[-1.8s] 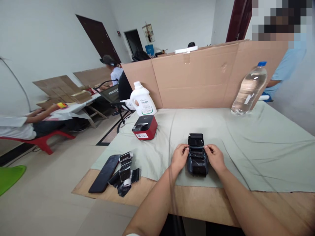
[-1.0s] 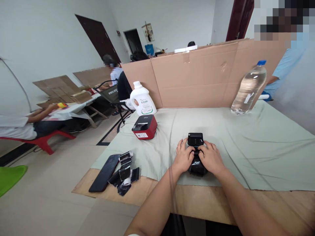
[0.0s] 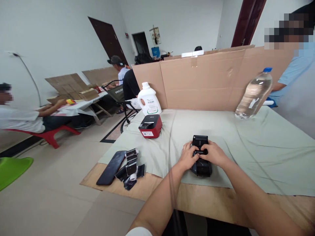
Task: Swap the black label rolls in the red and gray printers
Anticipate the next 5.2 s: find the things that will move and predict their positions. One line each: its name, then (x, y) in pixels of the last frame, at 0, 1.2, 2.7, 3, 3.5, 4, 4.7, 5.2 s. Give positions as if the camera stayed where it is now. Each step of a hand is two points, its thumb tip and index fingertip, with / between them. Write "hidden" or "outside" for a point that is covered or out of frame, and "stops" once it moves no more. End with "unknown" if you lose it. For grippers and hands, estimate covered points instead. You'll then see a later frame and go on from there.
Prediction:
gray portable label printer: (202, 160) (201, 159) (201, 159) (201, 159) (203, 161) (204, 162) (201, 159) (233, 132)
black label roll: (202, 161) (171, 163) (144, 165) stops
black label roll: (131, 168) (131, 168) (205, 163) (205, 163) (205, 164) (205, 164) hidden hidden
left hand: (197, 155)/(199, 150) (172, 155)/(169, 150) (201, 156)/(205, 150) (201, 153)/(203, 151) (195, 142)/(196, 135) (196, 155)/(200, 148) (180, 146)/(186, 141) (192, 147)/(192, 148)
right hand: (200, 154)/(201, 151) (218, 153)/(212, 156) (214, 154)/(211, 157) (214, 154)/(212, 156) (215, 153)/(212, 155) (210, 157)/(205, 154) (192, 169)/(198, 152) (228, 138)/(233, 129)

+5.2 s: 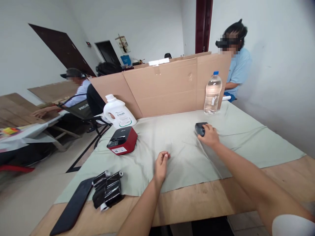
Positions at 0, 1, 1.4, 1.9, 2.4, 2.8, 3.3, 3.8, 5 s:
gray portable label printer: (201, 129) (223, 126) stops
red and black label printer: (123, 141) (123, 141) (125, 140) (128, 141) (171, 152) (174, 160) (173, 160) (172, 160) (174, 162)
left hand: (166, 153)/(167, 154) (154, 147)/(155, 141) (130, 141)/(122, 139) (132, 138)/(122, 139) (178, 155)/(167, 153) (170, 173)/(166, 167) (159, 165)/(157, 148) (159, 166)/(157, 150) (175, 158)/(178, 151)
right hand: (199, 135)/(202, 126) (177, 156)/(176, 154) (177, 156)/(176, 155) (177, 155)/(176, 156) (185, 149)/(182, 142) (184, 149)/(182, 141) (183, 151)/(182, 141) (174, 172)/(172, 166) (189, 147)/(185, 149)

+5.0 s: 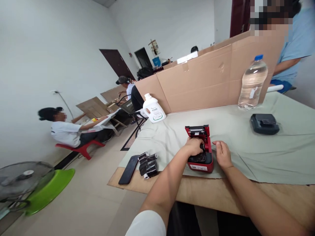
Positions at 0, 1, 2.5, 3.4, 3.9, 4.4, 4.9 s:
red and black label printer: (200, 154) (200, 153) (199, 154) (200, 152) (200, 153) (199, 152) (197, 148)
black label roll: (152, 165) hidden (197, 154) (198, 156) (198, 156) (198, 156) hidden
black label roll: (198, 154) (156, 155) (160, 155) stops
left hand: (202, 151)/(204, 145) (155, 152)/(156, 146) (200, 149)/(200, 146) (188, 150)/(196, 147) (186, 150)/(193, 148) (187, 156)/(187, 146) (185, 146)/(186, 140)
right hand: (218, 142)/(213, 144) (215, 143)/(212, 145) (215, 142)/(211, 145) (215, 149)/(210, 144) (211, 152)/(206, 150) (213, 145)/(210, 146) (210, 145)/(209, 144)

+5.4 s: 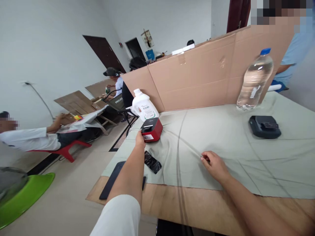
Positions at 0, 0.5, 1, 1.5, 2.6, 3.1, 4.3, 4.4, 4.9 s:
gray portable label printer: (264, 127) (264, 127) (264, 127) (261, 124) (195, 162) (200, 161) (202, 165) (202, 165) (199, 165)
left hand: (141, 130)/(145, 130) (186, 145)/(186, 141) (191, 157)/(193, 154) (191, 156)/(194, 155) (195, 163)/(188, 142) (190, 160)/(192, 144) (194, 161)/(197, 150) (193, 161)/(196, 150) (189, 155)/(194, 152)
right hand: (203, 158)/(201, 157) (203, 157)/(201, 157) (206, 170)/(204, 170) (252, 129)/(264, 120) (200, 155)/(203, 144) (202, 157)/(206, 145) (209, 148)/(213, 155) (209, 149)/(212, 153) (207, 151)/(208, 154)

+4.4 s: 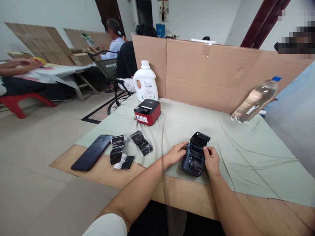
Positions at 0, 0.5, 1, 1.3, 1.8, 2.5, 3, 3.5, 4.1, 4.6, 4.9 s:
black label roll: (196, 161) (196, 161) (194, 162) (195, 161) (163, 162) (135, 162) stops
black and white label roll: (124, 162) (124, 162) (124, 162) (124, 162) (124, 162) (120, 164) (192, 173) (195, 158) (194, 156) (193, 156) (194, 152)
left hand: (186, 152)/(191, 144) (185, 147)/(190, 145) (197, 155)/(199, 155) (197, 155)/(198, 152) (165, 155)/(163, 150) (118, 164)/(121, 152) (190, 177)/(195, 172) (195, 157)/(196, 153) (194, 156)/(191, 151) (192, 157)/(191, 152) (192, 158)/(190, 151)
right hand: (204, 146)/(204, 150) (202, 147)/(200, 150) (203, 147)/(200, 150) (202, 146)/(201, 149) (202, 147)/(201, 149) (201, 147)/(201, 149) (202, 147)/(200, 150) (202, 147)/(200, 150) (202, 147)/(200, 149) (199, 150)/(199, 146) (201, 148)/(201, 145)

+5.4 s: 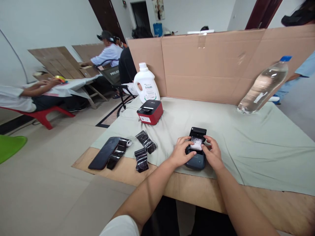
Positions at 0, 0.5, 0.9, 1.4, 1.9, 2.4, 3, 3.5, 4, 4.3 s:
black and white label roll: (196, 145) (196, 145) (196, 146) (196, 145) (193, 148) (193, 152) (194, 151) hidden hidden hidden
left hand: (195, 153)/(195, 145) (195, 150)/(196, 144) (195, 148)/(197, 142) (194, 149)/(194, 146) (188, 143)/(191, 139) (195, 154)/(195, 153) (197, 158)/(197, 155) (197, 157)/(197, 156) (192, 148)/(192, 138) (194, 153)/(193, 138)
right hand: (203, 145)/(203, 136) (201, 146)/(201, 136) (201, 146)/(199, 138) (201, 145)/(199, 138) (202, 149)/(200, 149) (200, 162)/(196, 157) (205, 142)/(204, 134) (200, 149)/(196, 147) (199, 149)/(201, 141) (201, 152)/(203, 142)

